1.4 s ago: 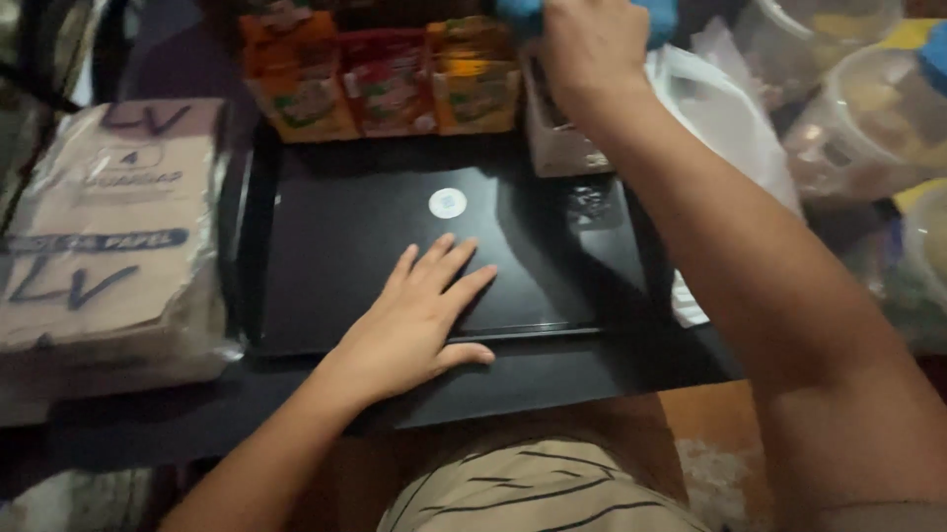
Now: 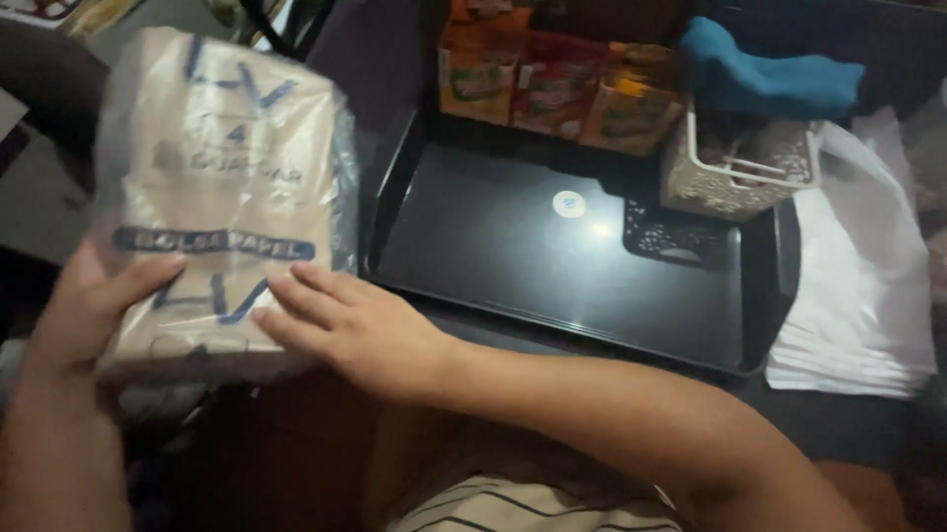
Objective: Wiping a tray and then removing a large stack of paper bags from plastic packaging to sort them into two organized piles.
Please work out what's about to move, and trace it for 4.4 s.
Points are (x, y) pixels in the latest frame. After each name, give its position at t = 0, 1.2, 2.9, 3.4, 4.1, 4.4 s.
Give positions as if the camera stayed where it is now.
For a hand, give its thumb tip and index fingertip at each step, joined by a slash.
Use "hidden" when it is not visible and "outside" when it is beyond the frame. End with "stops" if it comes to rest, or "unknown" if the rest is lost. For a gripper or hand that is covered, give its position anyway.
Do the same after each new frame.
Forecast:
clear printed plastic packaging: (225, 207) (731, 155) (737, 141) (473, 126) (313, 126) (319, 141)
stack of brown paper bags: (225, 207) (723, 155) (733, 128) (706, 176) (671, 238) (609, 261)
left hand: (178, 257)/(169, 205) (736, 54)/outside (604, 217)/(576, 65) (293, 119)/(299, 123) (289, 167)/(285, 87) (363, 174)/(368, 134)
right hand: (312, 336)/(265, 313) (876, 113)/(887, 38) unknown

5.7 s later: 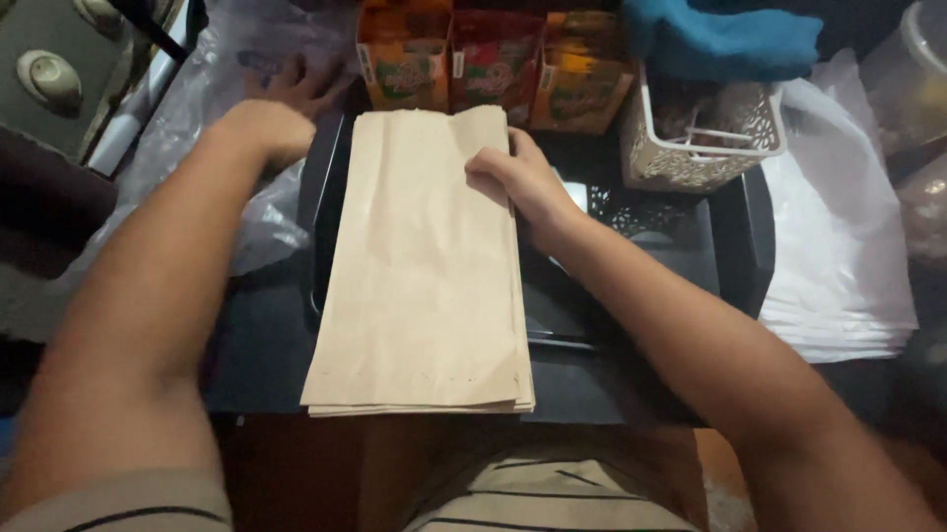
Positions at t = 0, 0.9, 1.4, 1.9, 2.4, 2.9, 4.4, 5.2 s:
clear printed plastic packaging: (237, 133) (193, 190) stops
stack of brown paper bags: (425, 259) (426, 252) (424, 262) (376, 268) (375, 268) (381, 268) (356, 272) (376, 267)
blue cloth: (721, 40) (721, 40) (721, 40) (721, 40) (732, 31) (767, 39) (764, 58) (764, 58)
flat brown paper bag: hidden hidden hidden hidden hidden hidden (360, 411) (598, 287)
left hand: (340, 133)/(357, 76) (247, 250)/(244, 188) (313, 434)/(292, 307) (303, 406)/(285, 308) (303, 405)/(286, 307) (301, 403)/(291, 314) (341, 425)/(282, 335) (348, 428)/(312, 341)
right hand: (473, 163)/(483, 139) (472, 165)/(468, 140) (458, 146)/(444, 111) (404, 166)/(424, 129) (704, 81)/(666, 1) (702, 103)/(665, 57) (447, 446)/(431, 416) (646, 381)/(636, 337)

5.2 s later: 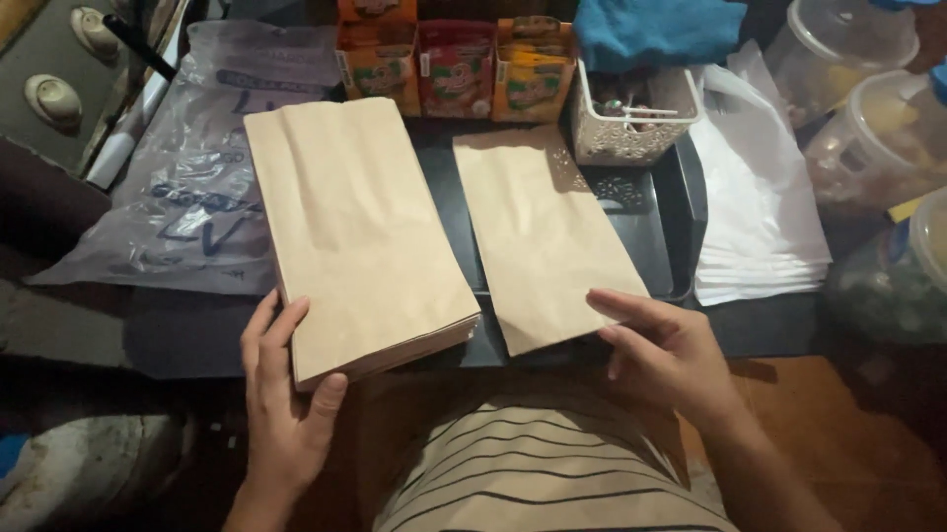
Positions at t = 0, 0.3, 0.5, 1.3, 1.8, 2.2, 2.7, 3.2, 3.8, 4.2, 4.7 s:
flat brown paper bag: hidden hidden hidden (345, 238) (346, 229) (348, 195) (533, 253) (535, 236) stops
flat brown paper bag: hidden hidden hidden hidden hidden hidden hidden hidden (341, 247) (362, 242) (487, 222)
left hand: (336, 376)/(301, 306) (342, 372)/(306, 306) (343, 374)/(307, 308) (348, 382)/(289, 306) (348, 381)/(283, 305) (342, 374)/(285, 306) (347, 376)/(300, 311) (346, 377)/(300, 311) (389, 397)/(300, 311) (389, 371)/(310, 301) (391, 377)/(298, 299)
right hand: (603, 332)/(592, 297) (596, 338)/(580, 313) (565, 323)/(561, 316) (393, 352)/(385, 352) (398, 330)/(398, 338) (492, 301)/(491, 289) (559, 346)/(552, 326) (578, 321)/(575, 280) (376, 359)/(372, 353) (363, 343)/(396, 334) (592, 287)/(647, 253)

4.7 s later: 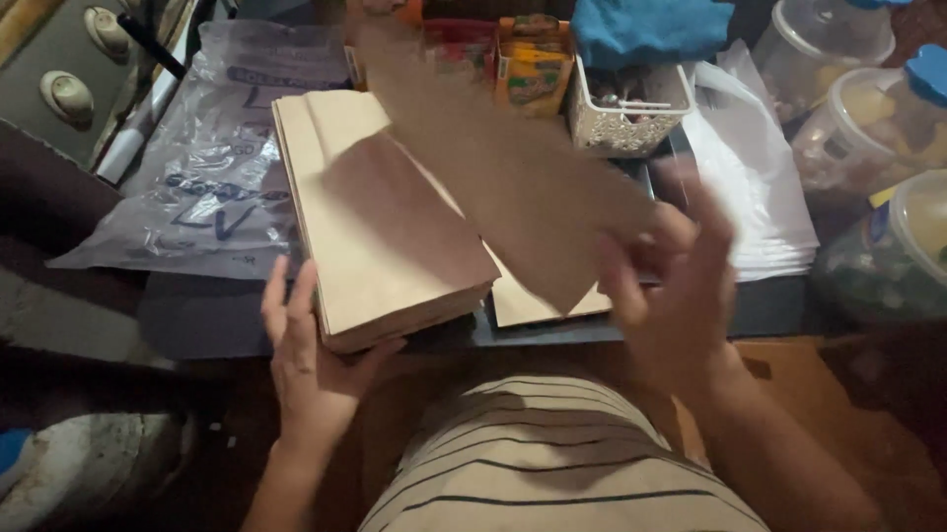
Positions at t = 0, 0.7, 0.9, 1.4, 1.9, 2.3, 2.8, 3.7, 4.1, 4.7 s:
flat brown paper bag: (503, 170) (548, 221) (544, 215) (544, 215) (544, 215) (544, 215) (544, 215) hidden hidden hidden
flat brown paper bag: hidden hidden hidden (379, 208) (374, 215) (376, 217) (556, 168) (538, 213) stops
flat brown paper bag: hidden hidden hidden hidden hidden hidden hidden hidden (377, 211) (559, 181)
left hand: (402, 349)/(314, 272) (371, 333)/(336, 283) (378, 332)/(355, 283) (382, 341)/(346, 272) (378, 326)/(337, 268) (378, 328)/(334, 270) (387, 333)/(349, 286) (384, 327)/(347, 287) (382, 332)/(344, 286) (383, 340)/(348, 284)
right hand: (593, 252)/(644, 211) (595, 309)/(592, 282) (598, 315)/(591, 290) (406, 308)/(402, 282) (399, 304)/(427, 300) (402, 303)/(435, 299) (635, 271)/(683, 224) (531, 303)/(527, 291) (392, 303)/(413, 298) (670, 270)/(743, 211)

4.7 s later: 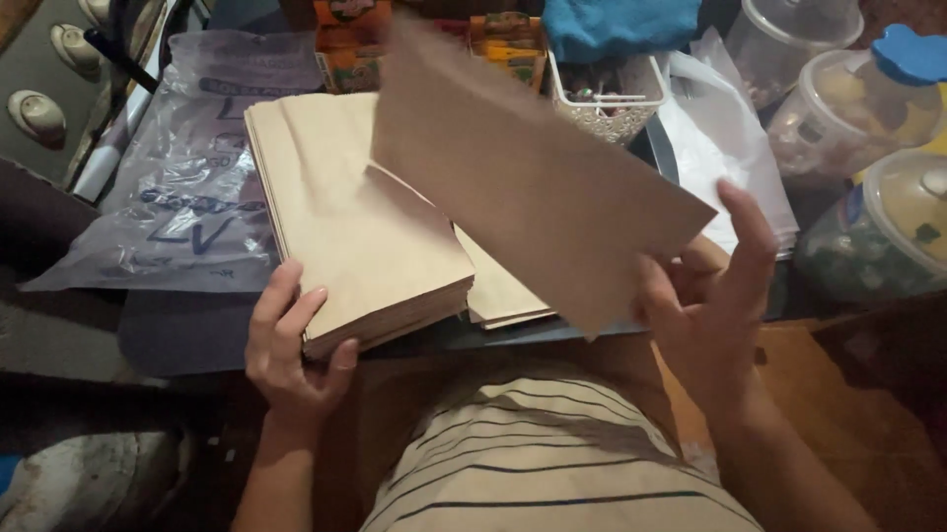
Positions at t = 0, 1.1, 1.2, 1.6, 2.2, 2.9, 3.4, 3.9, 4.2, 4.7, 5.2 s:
flat brown paper bag: (530, 177) (513, 214) (513, 214) (513, 214) (513, 214) (513, 214) (513, 214) hidden hidden hidden hidden
flat brown paper bag: hidden hidden hidden (354, 213) (361, 212) (345, 220) (515, 179) (515, 215) (508, 203) (511, 203) (504, 213)
right hand: (645, 262)/(712, 200) (512, 306)/(499, 294) (438, 321)/(424, 299) (363, 313)/(379, 309) (366, 314)/(364, 303) (360, 316)/(384, 308) (591, 277)/(594, 230) (564, 307)/(567, 275) (523, 360)/(484, 273) (509, 325)/(477, 268) (481, 266)/(477, 225)

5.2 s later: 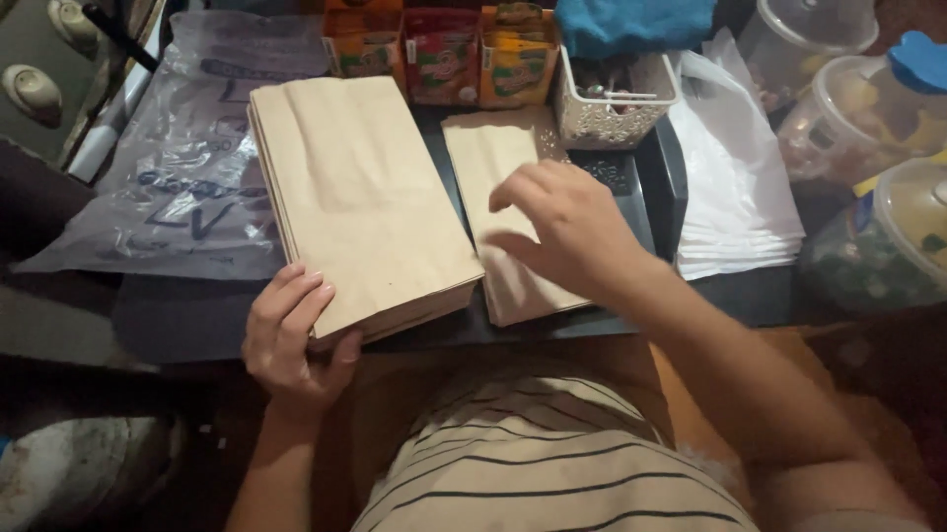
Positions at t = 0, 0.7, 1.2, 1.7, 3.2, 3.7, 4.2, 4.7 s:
flat brown paper bag: hidden (350, 210) (399, 173) (530, 217) (527, 208) (527, 208) hidden hidden
flat brown paper bag: hidden hidden hidden hidden (394, 246) (559, 212) (537, 216) (525, 215)
left hand: (368, 333)/(332, 286) (362, 319)/(319, 281) (350, 323)/(334, 290) (357, 354)/(337, 291) (335, 329)/(315, 285) (349, 323)/(336, 287) stops
right hand: (491, 261)/(489, 219) (345, 329)/(383, 311) (516, 220)/(508, 206) (600, 318)/(593, 284) (501, 325)/(481, 315) (648, 305)/(700, 245) (580, 314)/(588, 266) (559, 322)/(565, 289)

